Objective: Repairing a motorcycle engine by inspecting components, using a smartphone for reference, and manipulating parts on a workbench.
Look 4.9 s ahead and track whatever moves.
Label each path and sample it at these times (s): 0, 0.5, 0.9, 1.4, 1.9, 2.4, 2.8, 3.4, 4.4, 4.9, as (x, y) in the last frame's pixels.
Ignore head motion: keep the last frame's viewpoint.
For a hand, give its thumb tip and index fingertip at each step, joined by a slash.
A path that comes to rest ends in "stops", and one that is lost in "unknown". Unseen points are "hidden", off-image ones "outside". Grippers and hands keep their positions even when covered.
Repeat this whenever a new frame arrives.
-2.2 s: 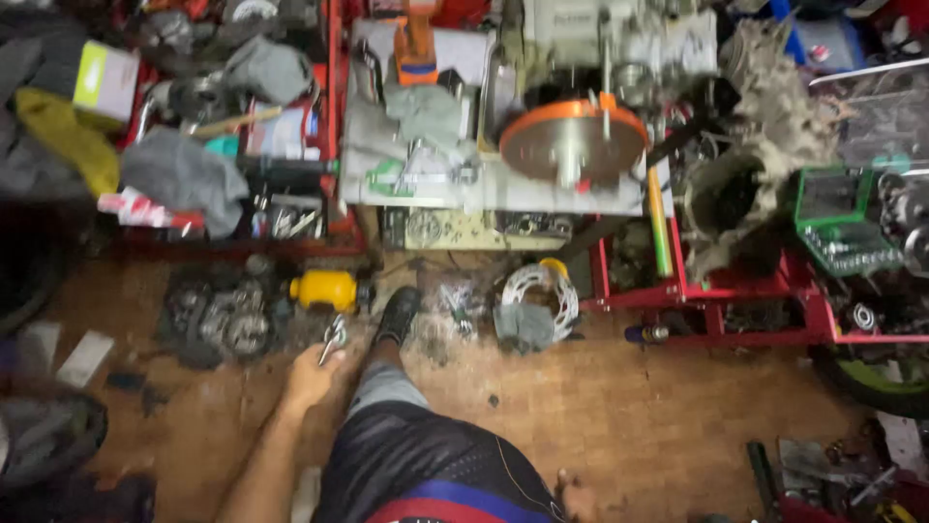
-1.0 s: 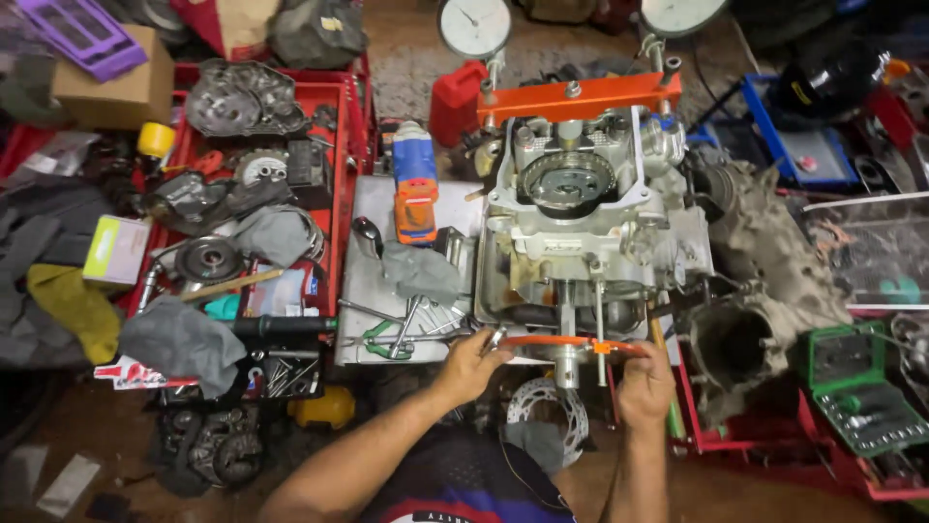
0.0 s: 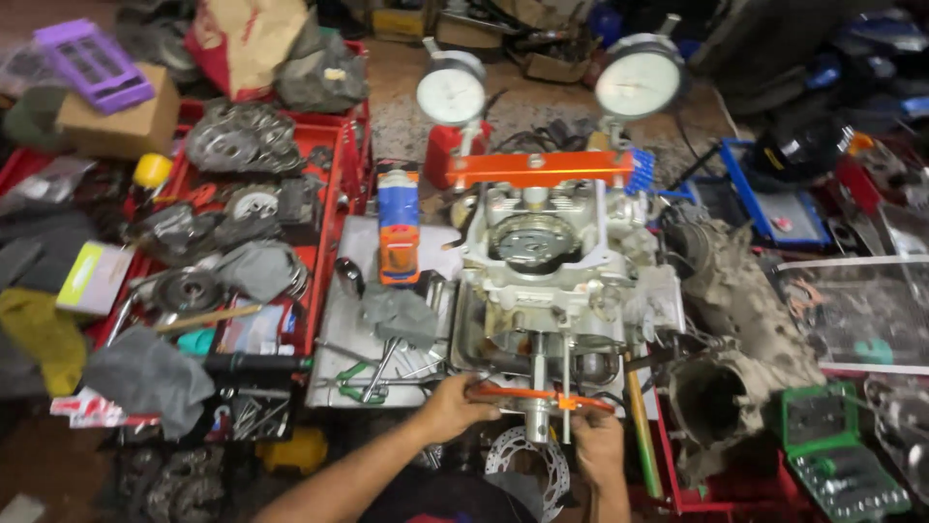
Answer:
long steel wrench: (470, 392) (458, 391) (455, 387) (457, 389) (383, 430) (374, 459) (358, 368) (379, 355) hidden hidden
orange degree wheel: (540, 397) (535, 401) (532, 400) (532, 396) (536, 400) (534, 405) (513, 394) (513, 394) hidden hidden
silver motorcycle engine with dial gauges: (549, 259) (541, 266) (540, 264) (547, 265) (546, 262) (541, 277) (541, 277) (541, 277) hidden hidden
left hand: (500, 415)/(496, 392) (488, 412)/(482, 397) (486, 408)/(483, 389) (480, 408)/(482, 384) (422, 419)/(419, 400) (392, 440)/(399, 434) (364, 360)/(367, 349) (360, 354)/(355, 331) unknown
right hand: (569, 411)/(572, 406) (578, 421)/(588, 418) (561, 418)/(558, 405) (580, 408)/(588, 405) (583, 406)/(584, 401) (585, 405)/(588, 397) (576, 454)/(584, 449) outside outside outside

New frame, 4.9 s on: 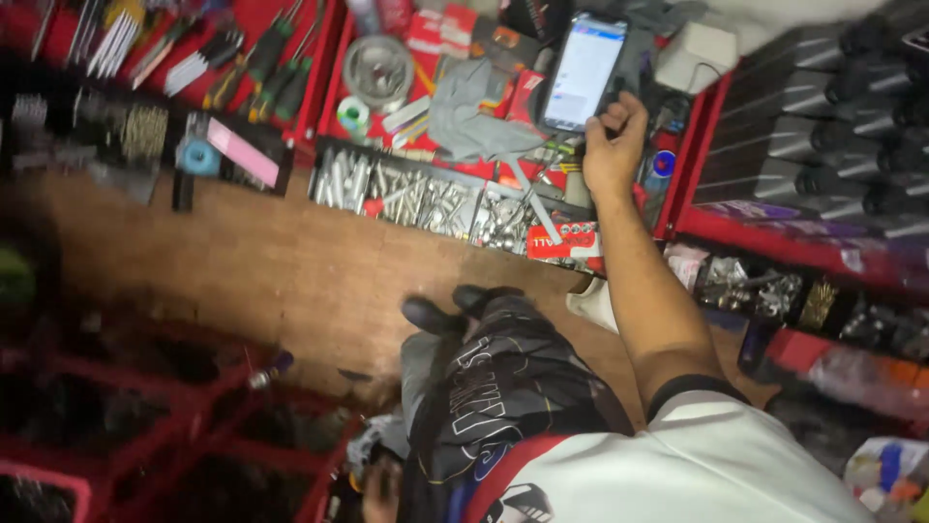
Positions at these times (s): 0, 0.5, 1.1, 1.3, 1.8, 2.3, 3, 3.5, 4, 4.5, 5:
grey cloth rag: (476, 113) (494, 113) (506, 14) stops
right hand: (593, 117)/(626, 93) (623, 91)/(636, 68) (609, 101)/(616, 82) (609, 102)/(614, 88) (608, 106)/(615, 94) (609, 102)/(617, 88) (593, 125)/(625, 93) (578, 125)/(623, 88) (559, 103)/(584, 73) (558, 118)/(580, 93) (555, 101)/(576, 66)

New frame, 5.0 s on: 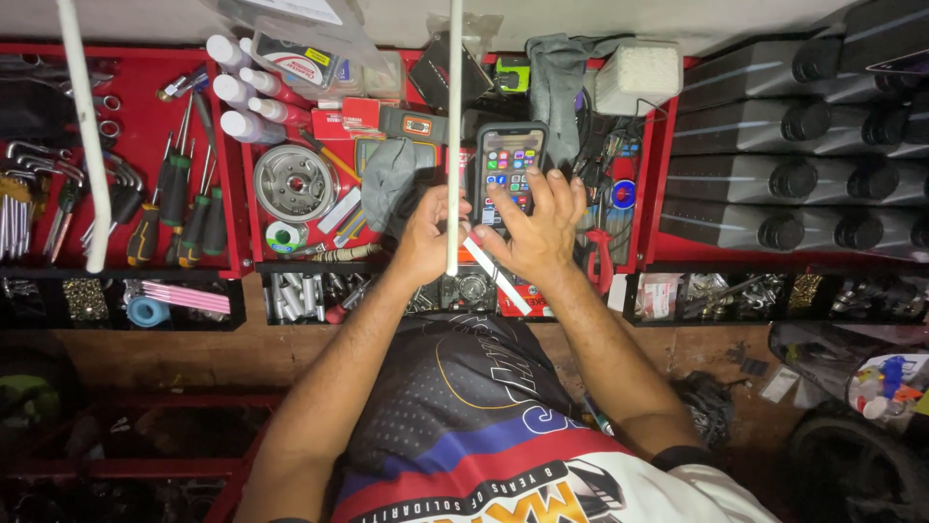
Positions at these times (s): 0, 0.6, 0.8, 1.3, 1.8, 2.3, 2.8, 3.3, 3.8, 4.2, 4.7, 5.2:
left hand: (465, 230)/(460, 193) (463, 228)/(458, 194) (463, 230)/(459, 197) (463, 231)/(461, 194) (403, 247)/(398, 220) (400, 287)/(384, 247) (400, 287)/(384, 246) unknown
right hand: (477, 228)/(492, 187) (496, 231)/(517, 198) (486, 242)/(503, 213) (485, 242)/(496, 211) (505, 221)/(529, 186) (505, 217)/(529, 184) (505, 219)/(526, 184) (506, 220)/(524, 186) (505, 220)/(524, 182) (506, 235)/(523, 204) (487, 256)/(497, 227) (484, 255)/(492, 226)

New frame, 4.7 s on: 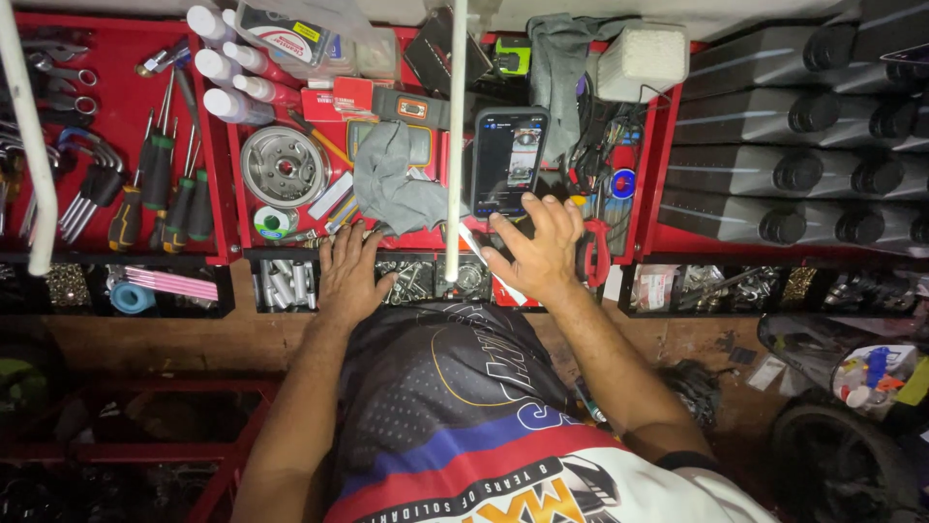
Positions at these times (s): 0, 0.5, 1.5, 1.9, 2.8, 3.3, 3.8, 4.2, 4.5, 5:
right hand: (484, 247)/(495, 218) (481, 247)/(489, 217) (494, 228)/(508, 201) (490, 227)/(502, 200) (496, 233)/(496, 217) (517, 207)/(520, 185) (496, 190)/(516, 146) (495, 195)/(516, 154) (503, 209)/(521, 177) (525, 205)/(529, 186)

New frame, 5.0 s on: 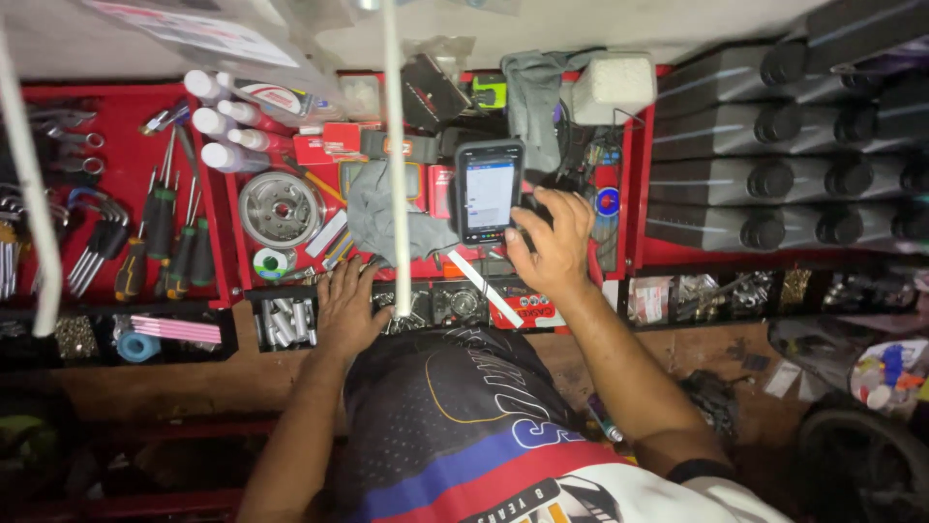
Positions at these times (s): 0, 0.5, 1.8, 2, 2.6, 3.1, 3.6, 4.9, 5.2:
right hand: (510, 231)/(512, 211) (529, 242)/(530, 227) (491, 239)/(520, 192) (493, 240)/(521, 189) (501, 218)/(544, 167) (504, 182)/(550, 132) (489, 185)/(540, 131) (525, 186)/(570, 140) (530, 192)/(572, 147)

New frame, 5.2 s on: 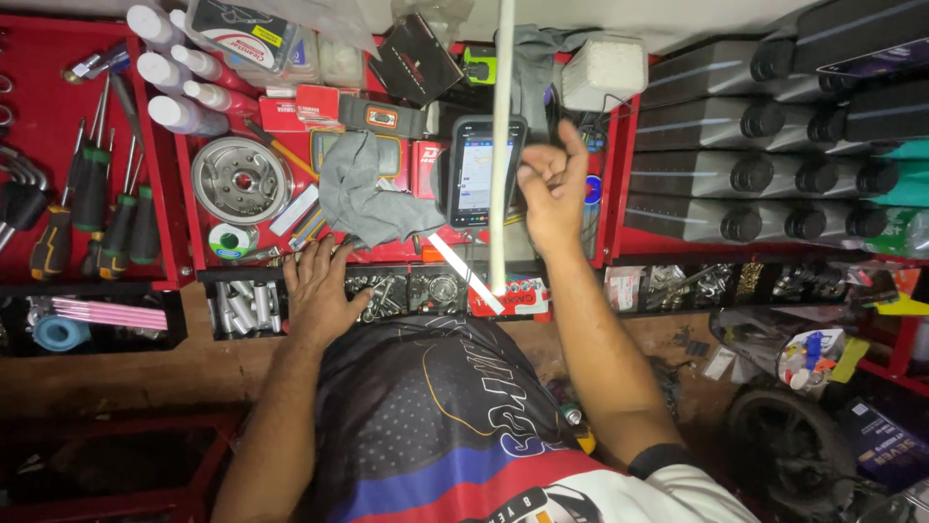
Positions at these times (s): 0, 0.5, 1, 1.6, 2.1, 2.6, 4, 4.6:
grey cloth rag: (369, 195) (369, 195) (369, 195) (369, 195) (369, 195) (369, 195) (359, 283) (290, 487)
left hand: (370, 293)/(349, 249) (370, 293)/(351, 248) (371, 293)/(350, 248) (371, 293)/(349, 249) (371, 293)/(348, 248) (371, 291)/(349, 247) (306, 281)/(313, 266) (291, 519)/outside
right hand: (523, 171)/(568, 127) (525, 136)/(569, 96) (501, 218)/(545, 163) (496, 231)/(538, 173) (487, 233)/(533, 170) (484, 232)/(529, 168) (377, 330)/(368, 283) outside

